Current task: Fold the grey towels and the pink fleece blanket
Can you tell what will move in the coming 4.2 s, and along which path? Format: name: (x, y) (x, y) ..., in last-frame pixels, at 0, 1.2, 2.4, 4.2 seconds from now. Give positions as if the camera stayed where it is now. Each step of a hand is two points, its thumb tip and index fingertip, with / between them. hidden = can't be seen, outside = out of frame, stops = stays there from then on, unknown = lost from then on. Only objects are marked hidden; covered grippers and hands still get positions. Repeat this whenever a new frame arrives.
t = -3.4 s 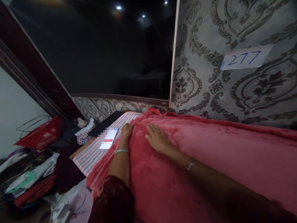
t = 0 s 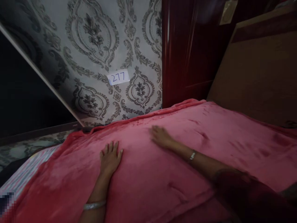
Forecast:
pink fleece blanket: (169, 161) (160, 160) (162, 145) (178, 168)
left hand: (120, 150)/(117, 143) (123, 149)/(120, 142) (169, 172)/(175, 159) outside/(158, 210)
right hand: (152, 138)/(151, 130) (176, 175)/(167, 159) (210, 149)/(205, 137) unknown

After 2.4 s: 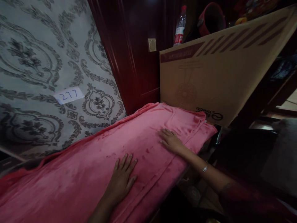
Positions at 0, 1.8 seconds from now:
pink fleece blanket: (125, 152) (135, 167)
left hand: (133, 174)/(137, 160) outside/(121, 214)

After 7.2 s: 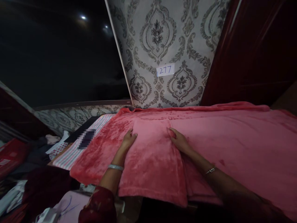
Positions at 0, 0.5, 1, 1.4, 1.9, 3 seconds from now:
pink fleece blanket: (213, 152) (212, 148) (195, 147) (183, 146) (171, 132) (183, 133)
right hand: (172, 137)/(168, 127) (169, 131)/(169, 120) (163, 129)/(161, 124) (162, 124)/(162, 123) (140, 119)/(139, 117) (147, 118)/(145, 117)

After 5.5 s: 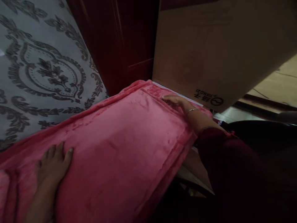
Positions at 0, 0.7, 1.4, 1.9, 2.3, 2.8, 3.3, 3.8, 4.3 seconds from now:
pink fleece blanket: (90, 158) (85, 166) (84, 162) (89, 158) (93, 155) (91, 164) (102, 159) (107, 156) (107, 157)
left hand: (67, 147)/(61, 144) (71, 145)/(69, 143) (148, 179)/(148, 185) (144, 174)/(150, 156) (145, 176)/(151, 157) (142, 169)/(145, 151) (104, 147)/(97, 137) (76, 139)/(77, 137) (74, 129)/(76, 133)
right hand: (159, 98)/(162, 102) (180, 112)/(182, 115) (185, 115)/(185, 117) (183, 117)/(180, 114) (173, 112)/(176, 112) (168, 108)/(172, 111) (164, 106)/(165, 108) (144, 93)/(146, 95) (140, 93)/(140, 94)

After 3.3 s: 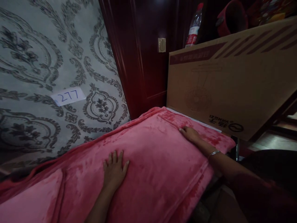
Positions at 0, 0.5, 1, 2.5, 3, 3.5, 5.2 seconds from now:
pink fleece blanket: (123, 173) (127, 172) (126, 173) (122, 172) (120, 172) (120, 174) (118, 202)
left hand: (126, 161)/(121, 152) (108, 151)/(107, 150) (107, 143)/(107, 146) (102, 147)/(101, 149) (102, 145)/(100, 148) (119, 147)/(116, 144) outside/(97, 197)
right hand: (180, 129)/(182, 132) (161, 117)/(163, 118) (158, 117)/(158, 117) unknown

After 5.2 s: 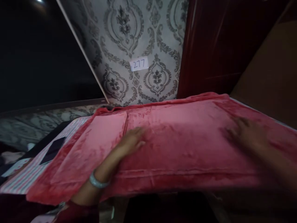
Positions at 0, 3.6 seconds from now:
pink fleece blanket: (155, 141) (149, 130)
left hand: (143, 142)/(145, 130) (130, 114)/(127, 111)
right hand: (217, 128)/(218, 114) (254, 129)/(261, 136)

